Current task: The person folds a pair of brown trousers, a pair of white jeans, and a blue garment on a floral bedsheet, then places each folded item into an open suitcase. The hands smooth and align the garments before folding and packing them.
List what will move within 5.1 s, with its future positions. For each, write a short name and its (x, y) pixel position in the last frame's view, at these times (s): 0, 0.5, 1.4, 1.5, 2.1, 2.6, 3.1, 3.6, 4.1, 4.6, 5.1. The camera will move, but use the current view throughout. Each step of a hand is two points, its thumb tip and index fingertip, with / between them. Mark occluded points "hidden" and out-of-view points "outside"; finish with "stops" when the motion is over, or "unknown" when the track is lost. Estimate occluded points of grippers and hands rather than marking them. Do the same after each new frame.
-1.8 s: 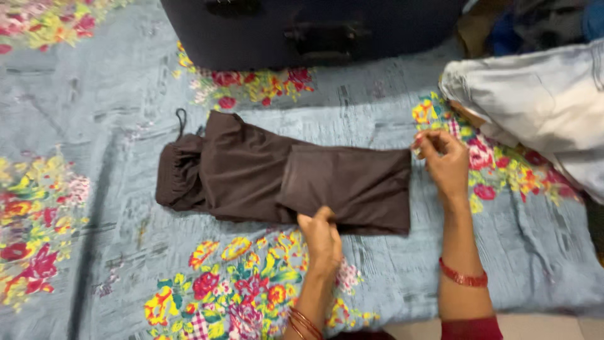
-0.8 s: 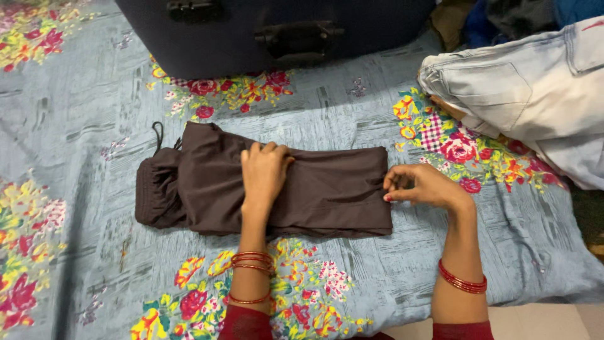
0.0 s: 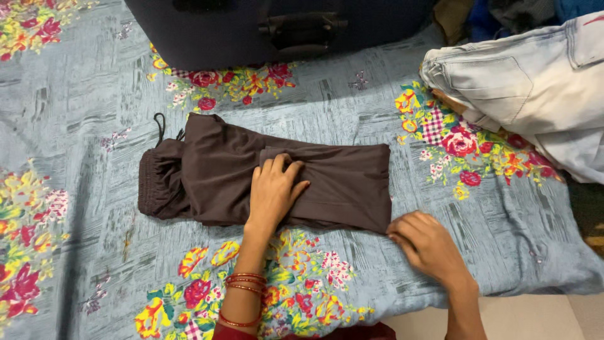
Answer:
brown trousers: (262, 178) (264, 180) (263, 181) (264, 180) (260, 184) (262, 185) (321, 178) (331, 182) (337, 183) (326, 192) (324, 187)
left hand: (307, 182)/(300, 161) (399, 236)/(393, 232) (391, 237)/(387, 233) (393, 242)/(389, 238) (382, 231)/(381, 214) (380, 227)/(374, 215) (475, 227)/(472, 223) (442, 255)/(441, 247) (290, 231)/(292, 206) (224, 203)/(214, 198) (176, 210)/(169, 204)
right hand: (391, 237)/(391, 229) (390, 160)/(386, 151) (390, 155)/(390, 150) (394, 148)/(394, 145) (390, 144)/(390, 138) (372, 173)/(387, 157) (463, 165)/(465, 146) (476, 167)/(502, 152) (351, 230)/(342, 211) (260, 184)/(250, 172) (221, 167)/(207, 157)

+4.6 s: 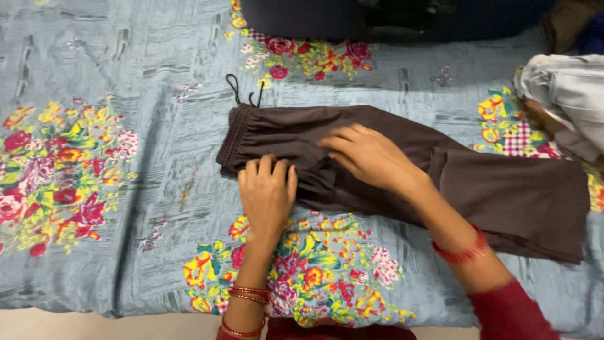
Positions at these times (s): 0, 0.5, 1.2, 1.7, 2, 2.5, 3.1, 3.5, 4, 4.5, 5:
brown trousers: (401, 179) (397, 174) (376, 169) (388, 171) (389, 169) (373, 167) (359, 160) (371, 166) (366, 163) (367, 161) (361, 161)
left hand: (293, 169)/(284, 163) (245, 167)/(239, 159) (317, 176)/(311, 167) (441, 210)/(413, 209) (445, 204)/(417, 201) (367, 173)/(355, 168) (407, 179)/(411, 166) (377, 120)/(379, 117) (499, 232)/(492, 227) (519, 244)/(516, 244) (513, 256)/(505, 260)
right hand: (333, 158)/(324, 144) (291, 134)/(279, 121) (383, 166)/(377, 154) (447, 166)/(441, 147) (451, 157)/(449, 146) (390, 125)/(385, 114) (487, 146)/(482, 141) (523, 160)/(528, 151) (547, 159)/(544, 151) (537, 166)/(535, 161) (540, 156)/(541, 152)

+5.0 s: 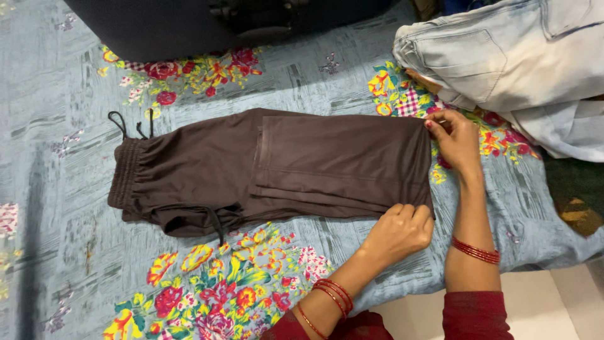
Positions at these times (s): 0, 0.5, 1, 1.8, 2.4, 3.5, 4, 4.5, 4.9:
brown trousers: (272, 170) (273, 169) (277, 166) (282, 167) (277, 171) (315, 182) (270, 184) (275, 187) (263, 186)
left hand: (420, 224)/(414, 230) (410, 211)/(407, 204) (417, 218)/(404, 179) (414, 207)/(400, 170) (416, 197)/(409, 171) (378, 187)/(388, 172) (209, 201)/(219, 188) (222, 203)/(185, 191) (193, 204)/(151, 204)
right hand: (427, 122)/(427, 119) (421, 124)/(423, 116) (415, 133)/(431, 157) (417, 134)/(417, 123) (414, 135)/(412, 128) (419, 108)/(432, 94) (207, 125)/(219, 114) (246, 132)/(248, 124) (222, 125)/(220, 117)

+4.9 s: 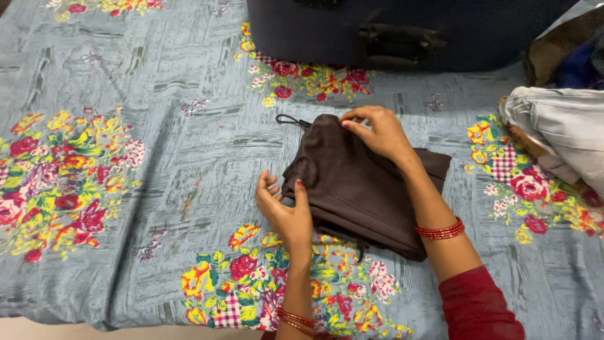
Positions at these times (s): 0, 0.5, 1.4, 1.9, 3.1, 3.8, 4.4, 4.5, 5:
left hand: (301, 185)/(268, 173) (280, 182)/(282, 182) (430, 258)/(424, 249) (433, 260)/(425, 258) (358, 118)/(346, 119) (320, 98)/(310, 100) (289, 179)/(281, 173) (287, 180)/(274, 176) (306, 183)/(285, 182)
right hand: (346, 125)/(344, 118) (326, 110)/(328, 112) (440, 170)/(440, 162) (455, 152)/(447, 152) (418, 133)/(413, 136) (417, 129)/(416, 125) (346, 133)/(331, 120) (355, 127)/(343, 111) (330, 143)/(332, 140)

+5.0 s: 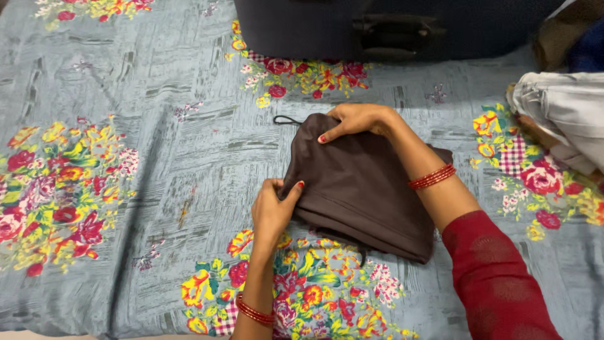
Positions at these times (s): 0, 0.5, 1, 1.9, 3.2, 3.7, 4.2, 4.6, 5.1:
brown trousers: (366, 191) (368, 188) (373, 42) (363, 159) (362, 157) (365, 153) (367, 159) (366, 162) (363, 161)
left hand: (299, 184)/(278, 184) (304, 175)/(310, 172) (341, 19)/(347, 10) (347, 217)/(342, 206) (323, 119)/(302, 119) (331, 84)/(308, 83) (325, 85)/(313, 83) (321, 80)/(311, 81) (326, 92)/(312, 87)
right hand: (321, 142)/(324, 138) (334, 141)/(328, 136) (432, 12)/outside (450, 240)/(449, 220) (399, 112)/(416, 102) (419, 82)/(422, 89) (425, 85)/(425, 90) (430, 85)/(425, 102) (401, 109)/(417, 102)

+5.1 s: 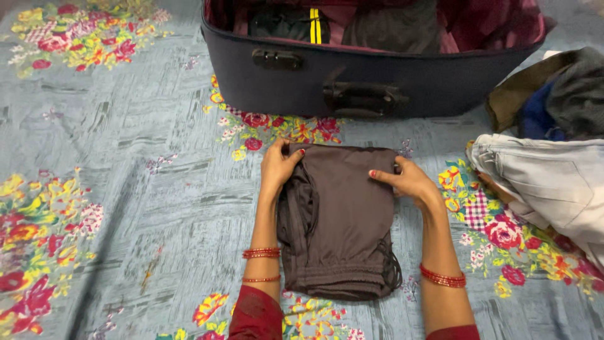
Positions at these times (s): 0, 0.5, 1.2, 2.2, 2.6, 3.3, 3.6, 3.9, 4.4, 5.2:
brown trousers: (338, 221) (338, 222) (339, 222) (336, 224) (336, 215) (344, 204) (348, 120) outside (289, 22) (281, 43)
left hand: (301, 153)/(288, 147) (299, 150)/(296, 143) (306, 181)/(301, 159) (314, 207)/(297, 159) (323, 191)/(299, 155) (322, 196)/(317, 150) (318, 112)/(314, 52) outside (256, 12)/outside (264, 68)/(258, 55)
right hand: (372, 173)/(388, 164) (381, 172)/(385, 162) (375, 187)/(379, 164) (363, 208)/(381, 173) (350, 207)/(366, 160) (359, 202)/(370, 173) (367, 111)/(376, 69) outside (302, 8)/outside (299, 73)/(292, 50)

